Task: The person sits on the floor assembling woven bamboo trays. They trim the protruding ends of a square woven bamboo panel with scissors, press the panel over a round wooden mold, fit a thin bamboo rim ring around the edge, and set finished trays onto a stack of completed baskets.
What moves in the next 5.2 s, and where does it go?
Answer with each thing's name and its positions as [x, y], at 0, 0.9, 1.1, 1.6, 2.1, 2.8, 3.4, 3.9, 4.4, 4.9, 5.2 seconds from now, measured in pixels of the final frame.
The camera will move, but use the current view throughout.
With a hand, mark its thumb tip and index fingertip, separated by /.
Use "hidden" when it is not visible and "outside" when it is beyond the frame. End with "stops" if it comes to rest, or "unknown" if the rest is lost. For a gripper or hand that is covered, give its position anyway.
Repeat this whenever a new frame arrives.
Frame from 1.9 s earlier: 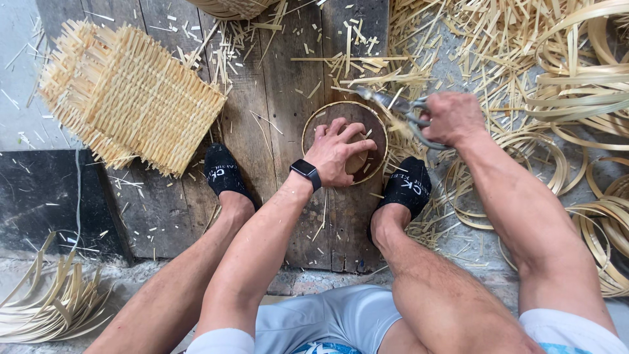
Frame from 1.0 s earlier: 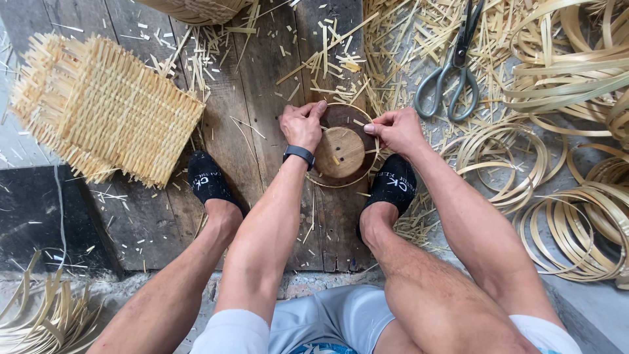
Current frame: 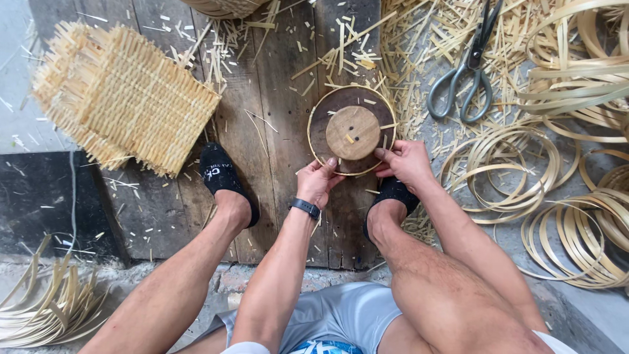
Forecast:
round dark wooden mold: [352, 131] [358, 123] [370, 131] [385, 143] [344, 128] stops
round woven bamboo tray: [351, 131] [347, 115] [321, 124] [299, 120] outside outside outside outside outside outside outside
tall stack of bamboo trays: [226, 6] [226, 6] [226, 6] [226, 6] [226, 6] [226, 6] [226, 6] outside outside outside outside
left hand: [334, 155]/[335, 155] [330, 140]/[327, 116] [280, 107]/[297, 119] [352, 122]/[321, 99] [269, 44]/[289, 28] outside outside/[183, 27] outside outside outside outside
right hand: [376, 150]/[376, 151] [354, 138]/[365, 121] [400, 131]/[369, 129] [421, 162]/[396, 148] [380, 129]/[372, 134] [396, 124]/[378, 124] [420, 91]/[418, 84] outside outside outside outside

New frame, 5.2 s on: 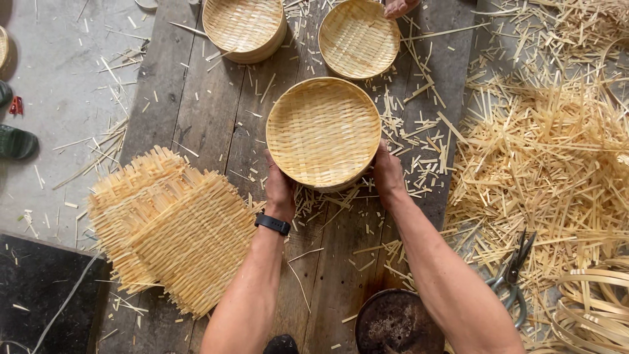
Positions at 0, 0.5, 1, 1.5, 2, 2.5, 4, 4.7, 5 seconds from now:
round woven bamboo tray: [323, 132] [272, 122] [257, 113] stops
tall stack of bamboo trays: [324, 137] [275, 127] [263, 121] stops
square woven bamboo panel: [200, 243] [200, 243] [200, 243] [211, 230] [206, 231] [205, 233] [418, 335] [386, 307] [381, 304]
left hand: [265, 153]/[290, 144] [219, 149]/[243, 137] [215, 150]/[227, 142] [240, 249]/[229, 218] [234, 250]/[216, 224] [228, 264]/[216, 233] [383, 353]/[388, 327] [335, 274]/[327, 264] [332, 276]/[324, 267]
right hand: [384, 138]/[362, 145] [334, 125]/[314, 134] [347, 133]/[342, 150] outside outside/[404, 351] [413, 353]/[409, 350] [432, 308]/[435, 292] [409, 297]/[411, 290] [410, 297]/[414, 282]

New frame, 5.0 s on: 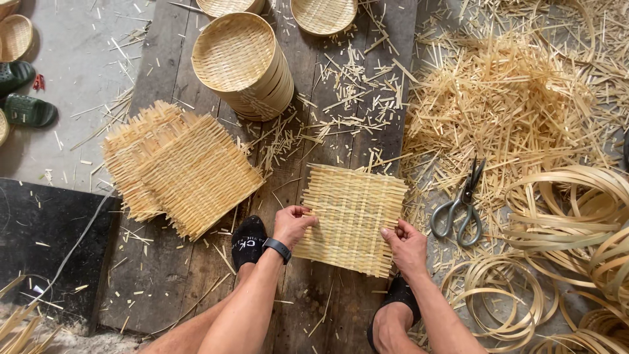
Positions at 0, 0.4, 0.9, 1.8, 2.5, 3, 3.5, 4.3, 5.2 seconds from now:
thin bamboo rim ring: hidden hidden hidden hidden hidden [588, 320] [530, 327] [377, 197] [391, 288]
left hand: [315, 220]/[309, 214] [314, 218]/[298, 205] [275, 200]/[271, 194] [289, 195]/[286, 188] [366, 219]/[368, 211] [474, 296]/[454, 237] [536, 300]/[537, 296] [301, 179]/[320, 178] [362, 228]/[369, 220]
right hand: [384, 230]/[388, 219] [424, 229]/[434, 224] [491, 271]/[516, 264] [497, 300]/[495, 294] outside outside/[626, 301] [602, 328]/[584, 314] [522, 250]/[519, 229] [386, 232]/[388, 218]

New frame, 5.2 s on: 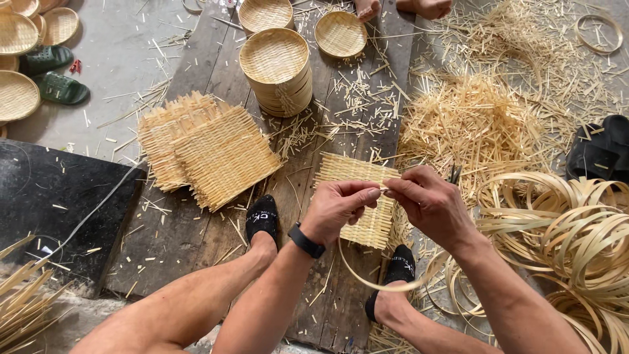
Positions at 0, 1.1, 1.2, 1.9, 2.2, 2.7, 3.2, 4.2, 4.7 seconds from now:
thin bamboo rim ring: [392, 238] [363, 172] [366, 176] [360, 224] [360, 191] [348, 196] [348, 213] stops
left hand: [373, 191]/[377, 188] [311, 153]/[329, 160] [312, 152]/[326, 159] [347, 177]/[339, 190] [310, 169]/[326, 181] [303, 181]/[312, 190] [317, 203]/[314, 199] stops
right hand: [390, 194]/[392, 184] [424, 169]/[404, 170] [427, 170]/[404, 172] [393, 191]/[390, 210] [410, 188]/[395, 189] [392, 200]/[385, 201] [381, 216]/[383, 211] [377, 217]/[379, 213] [376, 211]/[380, 208]

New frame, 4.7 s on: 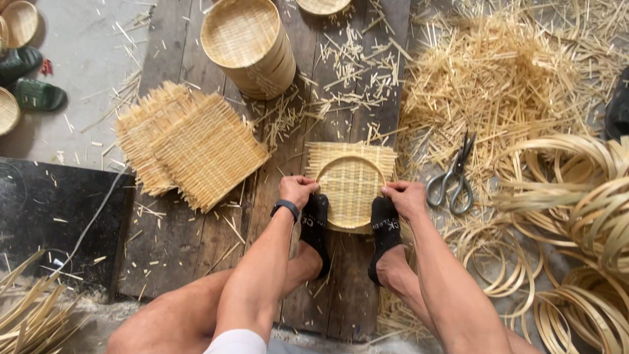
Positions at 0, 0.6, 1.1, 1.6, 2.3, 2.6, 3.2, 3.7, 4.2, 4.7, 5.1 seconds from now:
grey-handled scissors: [455, 174] [455, 174] [455, 174] [455, 174] [455, 174] [455, 174] [451, 174] [447, 193] [415, 215] [413, 200] [405, 198]
round dark wooden mold: hidden hidden hidden hidden hidden hidden [347, 192] [356, 185] [353, 191] [364, 196] [364, 198]
square woven bamboo panel: [350, 185] [357, 181] [354, 183] [360, 183] [353, 189] [360, 180] [355, 182] [362, 171] [359, 177] [364, 182] [363, 184]
thin bamboo rim ring: [350, 192] [358, 194] [360, 196] [359, 196] [354, 202] [362, 183] [348, 191] [356, 185] [353, 191] [363, 194] [362, 197]
left hand: [318, 184]/[314, 181] [357, 162]/[358, 158] [356, 162]/[358, 156] [357, 165]/[359, 161] [359, 161]/[356, 166] [367, 180]/[360, 157] [360, 212]/[341, 176] [371, 201]/[367, 165] [379, 211]/[357, 167] [371, 221]/[382, 181] [365, 226]/[384, 189]
right hand: [381, 187]/[386, 182] [325, 233]/[333, 187] [331, 230]/[336, 195] [338, 232]/[340, 200] [367, 160]/[367, 167] [464, 205]/[476, 212] [434, 206]/[461, 197] [430, 209]/[442, 207] [410, 225]/[431, 215] [417, 205]/[432, 202] [413, 206]/[431, 199]

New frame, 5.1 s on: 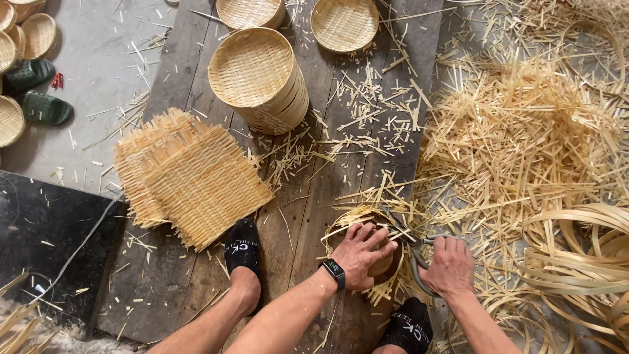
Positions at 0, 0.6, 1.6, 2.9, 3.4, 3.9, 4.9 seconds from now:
round dark wooden mold: [371, 250] [363, 242] [364, 248] [365, 245] [365, 249] [364, 251] [358, 246]
square woven bamboo panel: [372, 243] [365, 237] [365, 244] [366, 243] [366, 248] [365, 250] [358, 246]
left hand: [370, 282]/[395, 244] [376, 272]/[384, 229] [374, 281]/[380, 231] [384, 276]/[378, 225] [362, 278]/[395, 246] [379, 277]/[386, 232] [367, 279]/[387, 239]
right hand: [425, 258]/[445, 254] [438, 251]/[449, 250] [425, 255]/[446, 248] [431, 259]/[451, 252] [422, 257]/[444, 246] [434, 255]/[443, 249] [435, 251]/[444, 252]

